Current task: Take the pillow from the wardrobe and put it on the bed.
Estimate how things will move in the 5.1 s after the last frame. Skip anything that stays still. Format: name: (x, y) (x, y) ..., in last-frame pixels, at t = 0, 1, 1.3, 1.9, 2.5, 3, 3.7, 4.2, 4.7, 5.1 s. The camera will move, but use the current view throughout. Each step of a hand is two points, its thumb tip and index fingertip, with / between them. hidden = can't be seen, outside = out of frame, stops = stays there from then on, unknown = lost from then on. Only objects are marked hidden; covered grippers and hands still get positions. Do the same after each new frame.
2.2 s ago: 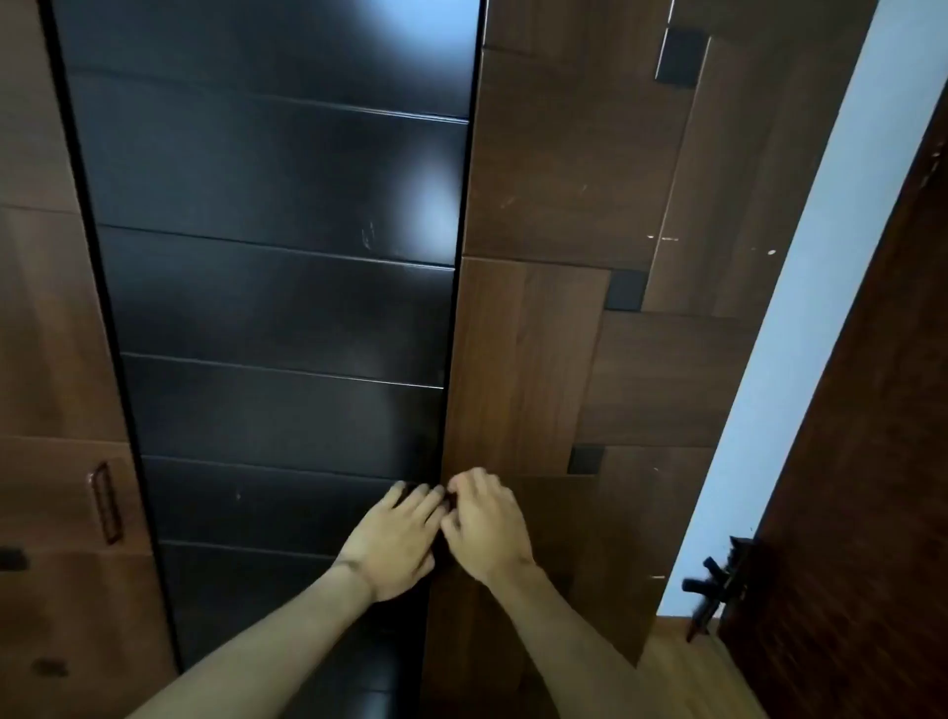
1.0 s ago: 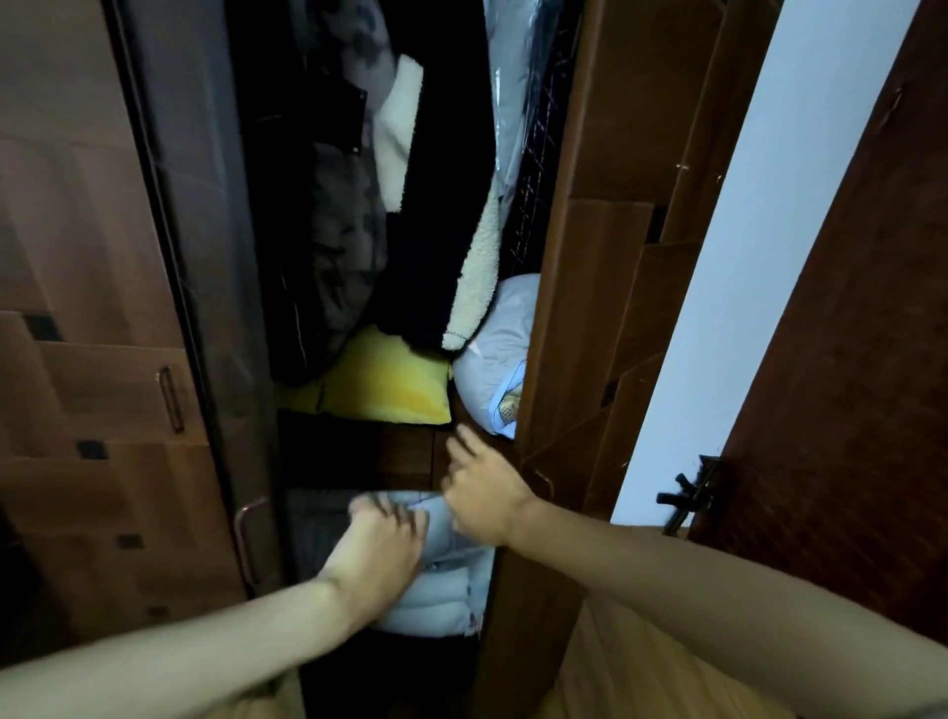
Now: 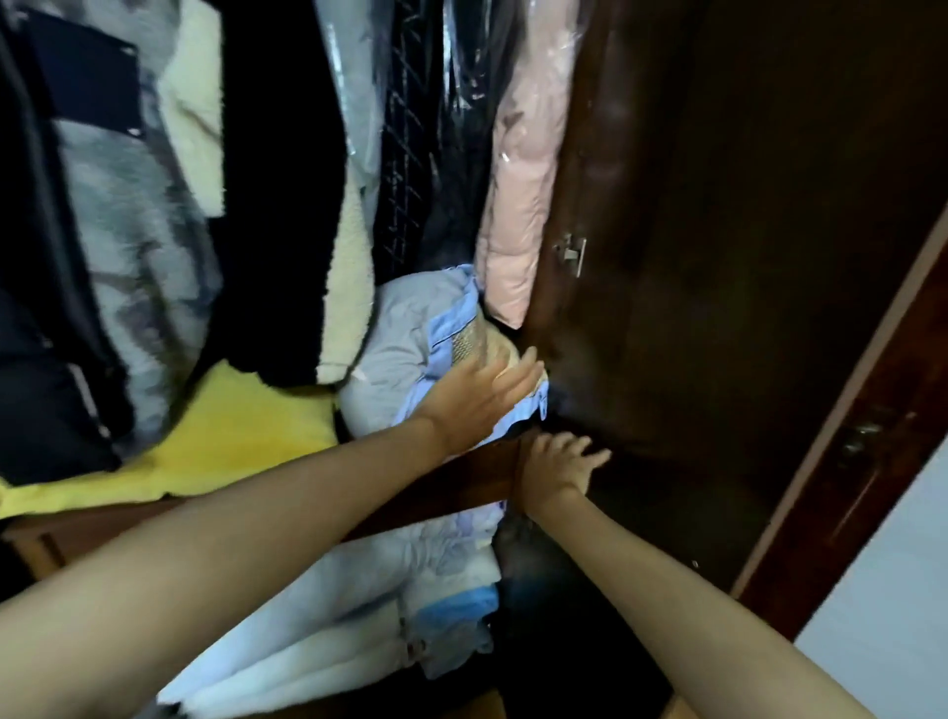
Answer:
brown patterned wardrobe door: (718, 326) (677, 267) stops
beige woven pillow with blue trim: (437, 356) (457, 371) (478, 411) hidden hidden hidden hidden hidden hidden hidden
left hand: (498, 388)/(529, 347) (432, 317)/(438, 311) (474, 302)/(469, 297) unknown
right hand: (544, 466)/(556, 434) (479, 370)/(498, 368) (516, 417)/(532, 430) outside unknown

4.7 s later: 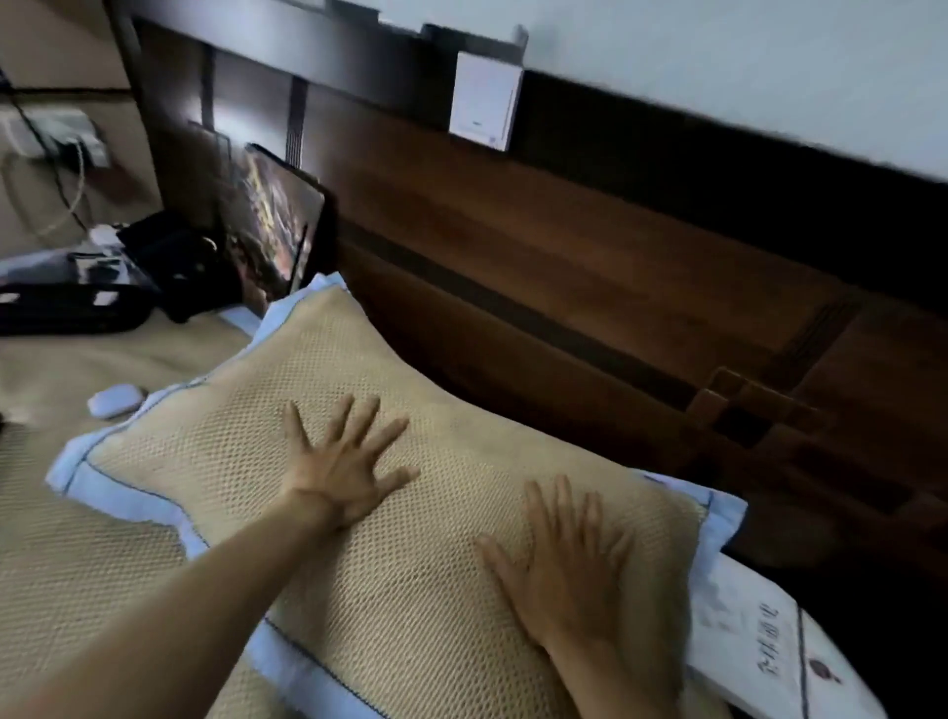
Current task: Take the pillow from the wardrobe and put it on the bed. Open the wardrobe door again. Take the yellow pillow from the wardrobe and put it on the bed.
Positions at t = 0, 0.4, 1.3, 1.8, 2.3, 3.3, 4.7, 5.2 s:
beige woven pillow with blue trim: (407, 511) (405, 540) outside stops
left hand: (416, 463)/(408, 408) (293, 443)/(259, 397) unknown
right hand: (483, 530)/(535, 471) (529, 598)/(598, 538) unknown

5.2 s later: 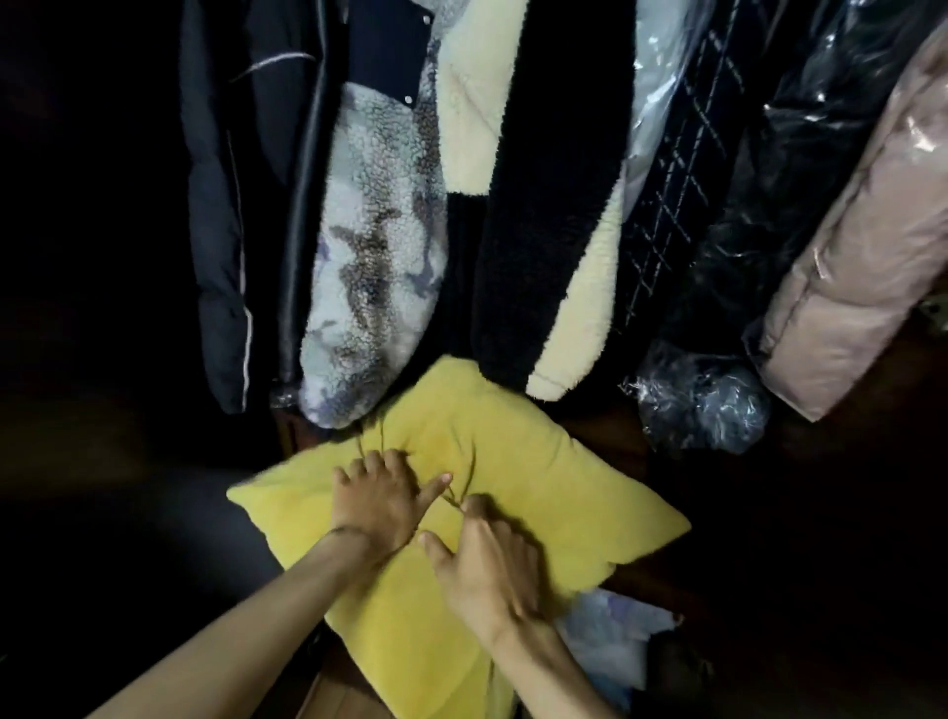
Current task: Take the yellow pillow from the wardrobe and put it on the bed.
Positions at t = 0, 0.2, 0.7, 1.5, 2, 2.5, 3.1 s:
yellow pillow: (444, 519) (409, 582) outside hidden hidden hidden hidden
left hand: (444, 476)/(391, 465) (362, 526)/(327, 554) outside unknown
right hand: (419, 528)/(457, 506) (334, 622)/(366, 575) outside unknown

